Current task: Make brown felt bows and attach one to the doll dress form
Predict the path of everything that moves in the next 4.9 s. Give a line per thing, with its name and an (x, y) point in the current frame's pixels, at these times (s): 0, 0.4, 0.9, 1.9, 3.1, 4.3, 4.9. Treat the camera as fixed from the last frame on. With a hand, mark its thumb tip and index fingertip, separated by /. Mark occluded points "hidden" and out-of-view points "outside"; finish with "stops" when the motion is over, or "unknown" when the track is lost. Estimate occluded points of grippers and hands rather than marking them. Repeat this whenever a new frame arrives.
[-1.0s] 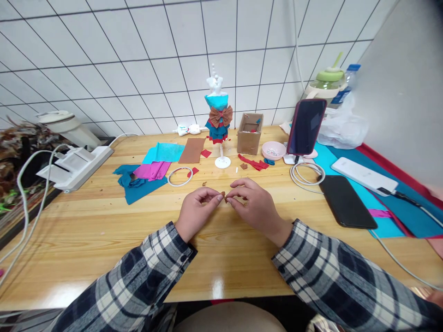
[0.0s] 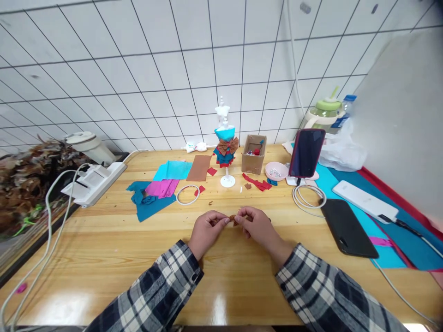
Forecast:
small brown felt bow piece: (232, 219) (233, 203) (237, 200) stops
brown felt sheet: (199, 168) (199, 168) (199, 168) (199, 168) (178, 172) (211, 200) (218, 209)
black thread snips: (269, 221) (269, 221) (269, 221) (256, 213) (288, 214) (246, 200) (243, 207)
left hand: (230, 218)/(229, 221) (229, 220)/(230, 223) (227, 223)/(228, 227) (188, 214)/(192, 203) (165, 170)/(174, 168) (194, 196)/(205, 191) (215, 208)/(214, 196)
right hand: (236, 217)/(238, 221) (237, 203)/(235, 206) (252, 195)/(248, 192) (267, 221)/(265, 214) (282, 212)/(278, 201) (233, 203)/(237, 202) (229, 213)/(233, 213)

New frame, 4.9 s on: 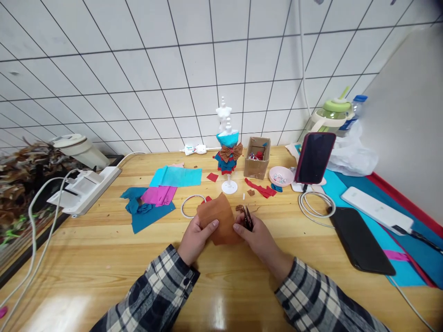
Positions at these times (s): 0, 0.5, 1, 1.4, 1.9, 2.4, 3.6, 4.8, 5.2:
brown felt sheet: (220, 219) (224, 221) (224, 223) (222, 228) (230, 231) (213, 199) (222, 208) (215, 205) (215, 204)
black thread snips: (248, 219) (250, 226) (244, 242) (255, 222) (257, 220) (235, 215) (231, 222) (226, 221) (227, 221)
left hand: (218, 221)/(216, 205) (225, 229)/(223, 215) (203, 214)/(228, 237) (225, 235)/(226, 216) (230, 246)/(236, 228) (218, 206)/(216, 195) (227, 222)/(225, 204) (220, 219)/(221, 207) (222, 218)/(222, 205)
right hand: (233, 225)/(237, 225) (237, 229)/(233, 217) (243, 234)/(232, 232) (241, 224)/(238, 209) (241, 220)/(242, 221) (233, 218)/(229, 224) (233, 225)/(232, 232) (226, 221)/(224, 228) (228, 223)/(228, 230)

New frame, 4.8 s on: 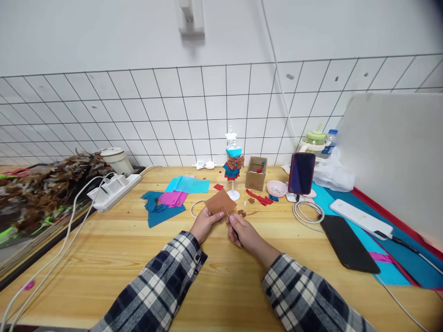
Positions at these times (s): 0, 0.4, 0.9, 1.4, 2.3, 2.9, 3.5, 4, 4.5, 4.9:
brown felt sheet: (221, 203) (221, 202) (222, 204) (224, 204) (225, 205) (225, 208) (225, 209) (227, 210) stops
right hand: (229, 215)/(228, 224) (231, 217)/(230, 226) (231, 218)/(231, 227) stops

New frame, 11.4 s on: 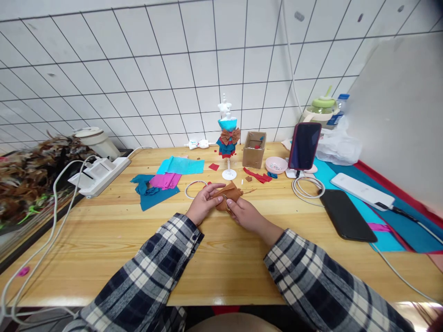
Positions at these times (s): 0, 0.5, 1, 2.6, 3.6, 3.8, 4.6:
brown felt sheet: (228, 195) (228, 199) (229, 197) (230, 197) (200, 181) stops
brown felt cutout: hidden hidden hidden hidden (234, 198) (234, 202) (214, 188)
black thread snips: hidden hidden hidden hidden (229, 208) (225, 209) (233, 192)
left hand: (225, 198)/(225, 186) (221, 192)/(219, 193) (223, 191)/(221, 193) (227, 194)/(225, 197) (199, 179)/(195, 175) (208, 185)/(205, 175) (217, 190)/(212, 188)

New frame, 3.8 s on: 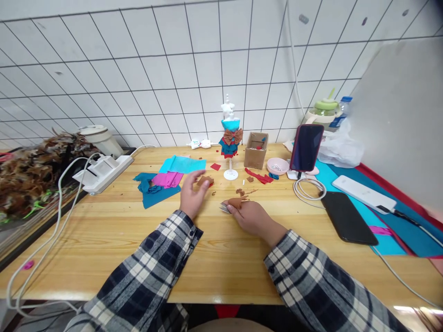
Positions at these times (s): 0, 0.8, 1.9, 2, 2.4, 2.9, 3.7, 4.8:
brown felt cutout: (236, 202) (216, 188) (231, 209) (231, 206) (232, 201) (231, 199) (217, 191) (219, 196)
black thread snips: (226, 208) (235, 192) (242, 196) (243, 195) (244, 193) (244, 196) (239, 204) (237, 206)
left hand: (211, 185)/(207, 175) (219, 189)/(214, 188) (235, 213)/(232, 202) (235, 213)/(231, 203) (233, 206)/(230, 199) (233, 203)/(231, 204) (218, 190)/(219, 190) (220, 191)/(221, 193)
right hand: (229, 207)/(226, 208) (232, 197)/(229, 198) (230, 207)/(234, 198) (231, 206)/(235, 196) (235, 197)/(236, 198) (233, 199)/(235, 197) (238, 193)/(231, 203) (235, 195)/(230, 207)

